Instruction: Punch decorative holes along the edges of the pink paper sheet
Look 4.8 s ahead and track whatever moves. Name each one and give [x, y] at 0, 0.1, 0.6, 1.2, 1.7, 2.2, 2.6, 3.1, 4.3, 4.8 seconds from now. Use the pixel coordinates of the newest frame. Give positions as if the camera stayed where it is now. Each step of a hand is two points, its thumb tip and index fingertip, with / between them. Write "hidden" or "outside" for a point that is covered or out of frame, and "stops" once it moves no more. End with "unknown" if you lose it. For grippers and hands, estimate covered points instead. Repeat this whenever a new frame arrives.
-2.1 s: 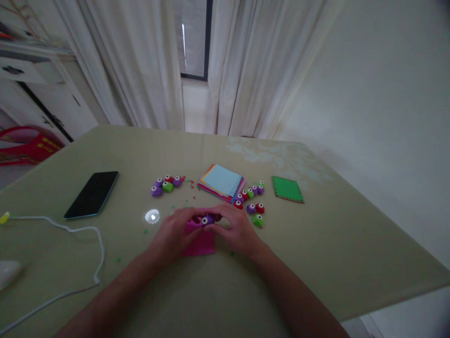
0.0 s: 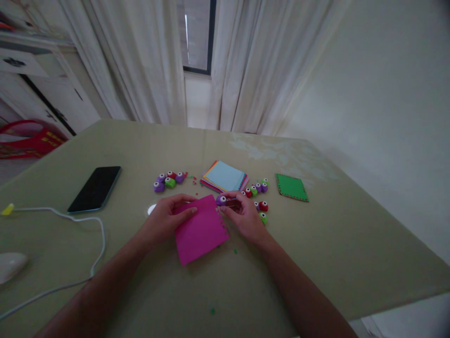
purple craft punch: [221, 200] [221, 200] [219, 211] [216, 214] stops
left hand: [201, 207]/[198, 203] [200, 207]/[198, 203] [199, 210]/[198, 207] [202, 219]/[205, 203] [202, 233]/[208, 215] [202, 233]/[208, 214] [203, 233]/[208, 214] [219, 215]/[199, 221] unknown
right hand: [220, 208]/[221, 197] [220, 208]/[220, 197] [217, 215]/[214, 206] [217, 216]/[212, 209] [216, 215]/[212, 209] [217, 216]/[212, 209] [217, 216]/[213, 208] [222, 207]/[217, 202] [219, 211]/[210, 209] [219, 209]/[209, 213]

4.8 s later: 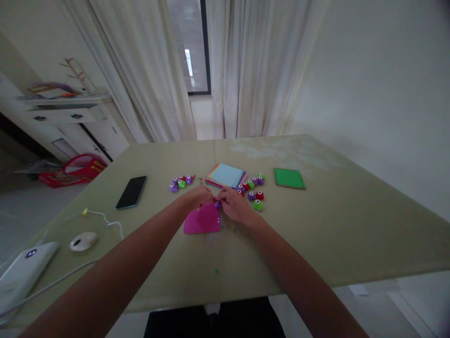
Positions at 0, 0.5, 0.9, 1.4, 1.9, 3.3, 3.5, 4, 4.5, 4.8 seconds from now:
purple craft punch: [218, 205] [217, 203] [216, 203] [233, 197] [233, 195] hidden hidden hidden hidden hidden
green craft punch: [182, 184] [182, 184] [182, 184] [182, 184] [183, 185] [222, 194] stops
right hand: [222, 201]/[213, 204] [225, 197]/[215, 194] [215, 205]/[212, 200] [232, 197]/[231, 195] [228, 195]/[226, 189] [219, 194]/[218, 190] stops

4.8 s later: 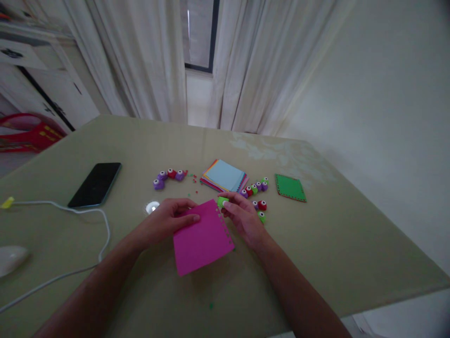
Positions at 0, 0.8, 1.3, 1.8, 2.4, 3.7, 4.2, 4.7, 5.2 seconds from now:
pink paper sheet: [201, 236] [200, 240] [201, 240] [195, 238] [196, 241] [191, 232] stops
green craft punch: [223, 203] [218, 208] [219, 208] [213, 211] stops
left hand: [202, 217]/[201, 216] [203, 216]/[200, 222] [204, 214]/[200, 222] [201, 212]/[199, 219] [205, 212]/[203, 210] [197, 232]/[206, 216] stops
right hand: [223, 204]/[219, 197] [215, 212]/[214, 201] [216, 210]/[215, 203] [209, 213]/[213, 207] [207, 214]/[214, 211] [213, 216]/[210, 209] stops

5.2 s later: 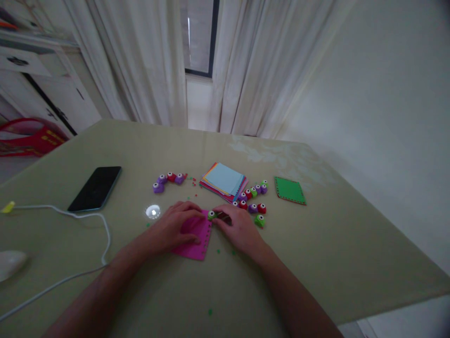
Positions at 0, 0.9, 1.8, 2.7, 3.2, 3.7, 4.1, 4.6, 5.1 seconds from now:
green craft punch: [212, 216] [213, 218] [213, 218] [212, 218] [211, 218] [212, 218] [213, 216] [234, 206] [236, 205]
left hand: [197, 237]/[205, 219] [218, 216]/[198, 215] [220, 218]/[201, 213] [209, 209]/[205, 205] unknown
right hand: [213, 220]/[211, 213] [212, 221]/[213, 213] [212, 221]/[211, 214] [216, 213]/[206, 212] [218, 214]/[206, 214] [218, 210]/[211, 206] [211, 219]/[209, 211] [234, 206]/[233, 202] [211, 218]/[212, 203]

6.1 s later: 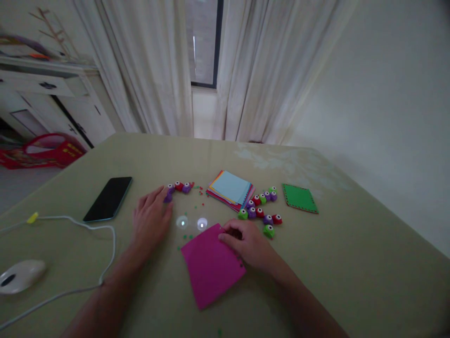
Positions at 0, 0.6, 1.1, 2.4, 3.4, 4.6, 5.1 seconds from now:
pink paper sheet: [212, 264] [206, 282] [202, 275] [207, 261] [207, 261] [209, 263] [209, 266]
purple craft punch: [167, 197] [219, 231] [227, 219] [230, 217] [227, 222] [226, 223] [224, 225]
left hand: [171, 201]/[172, 190] [212, 236]/[218, 227] [202, 259]/[196, 244] [212, 233]/[214, 231] [212, 231]/[215, 232] [214, 233]/[218, 236] [215, 236]/[219, 238]
right hand: [219, 235]/[220, 240] [210, 237]/[211, 225] [228, 218]/[224, 212] [230, 220]/[228, 207] [225, 226]/[222, 213] [222, 230]/[219, 215] [221, 228]/[218, 218]

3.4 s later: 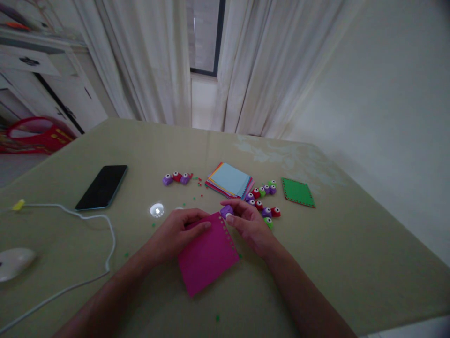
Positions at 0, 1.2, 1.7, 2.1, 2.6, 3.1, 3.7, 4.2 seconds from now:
pink paper sheet: [207, 252] [209, 253] [209, 256] [207, 262] [195, 269] [195, 273] [194, 270] [194, 244]
purple craft punch: [227, 213] [225, 215] [222, 216] [221, 221] [220, 232] [219, 241] [218, 244] [221, 228]
left hand: [211, 222]/[214, 223] [213, 224]/[217, 227] [214, 227]/[218, 229] [213, 228]/[215, 225] [213, 231]/[212, 235] [211, 222]/[210, 229] [209, 221]/[217, 217] [187, 196]/[189, 194]
right hand: [225, 218]/[223, 204] [222, 221]/[219, 207] [221, 220]/[218, 209] [218, 224]/[217, 216] [217, 234]/[214, 227] [215, 239]/[210, 236] [212, 241]/[209, 241] [218, 217]/[214, 217]

